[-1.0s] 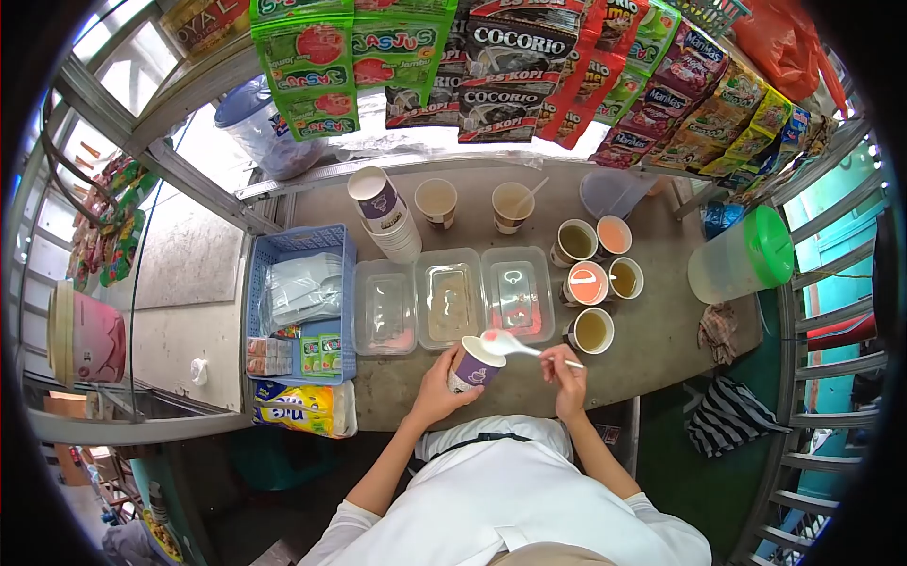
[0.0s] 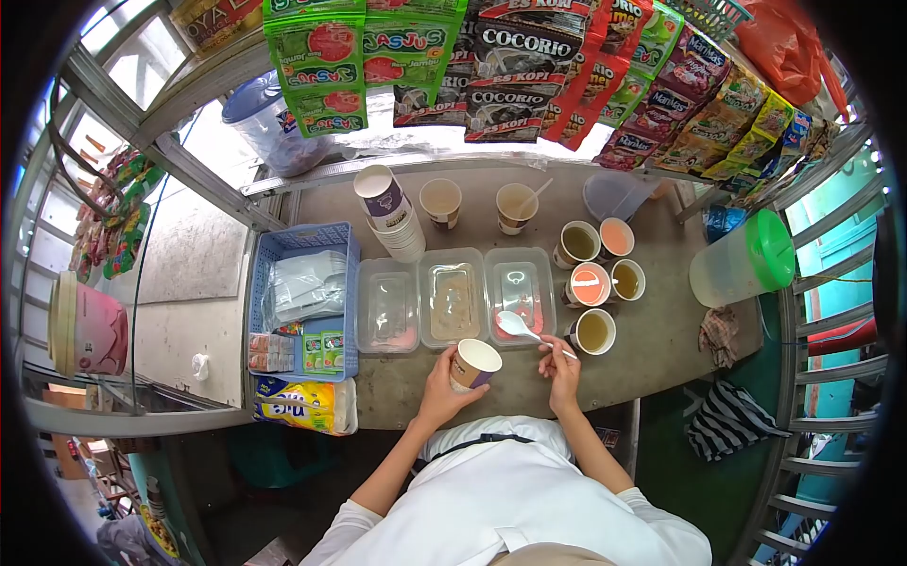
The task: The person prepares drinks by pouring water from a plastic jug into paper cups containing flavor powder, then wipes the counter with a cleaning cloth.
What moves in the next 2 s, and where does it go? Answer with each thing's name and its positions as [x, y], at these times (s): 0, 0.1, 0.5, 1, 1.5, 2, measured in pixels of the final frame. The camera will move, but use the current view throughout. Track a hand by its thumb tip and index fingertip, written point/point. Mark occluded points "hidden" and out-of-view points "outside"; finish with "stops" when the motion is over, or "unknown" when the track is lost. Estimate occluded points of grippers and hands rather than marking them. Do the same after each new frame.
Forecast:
white plastic spoon: [534, 334] [536, 335] [532, 336] [527, 330] [529, 337] [526, 354]
right hand: [558, 342]/[543, 338] [563, 345]/[547, 342] [556, 347]/[541, 344] [541, 339]/[532, 333] [547, 342]/[533, 341] [555, 357]/[535, 359]

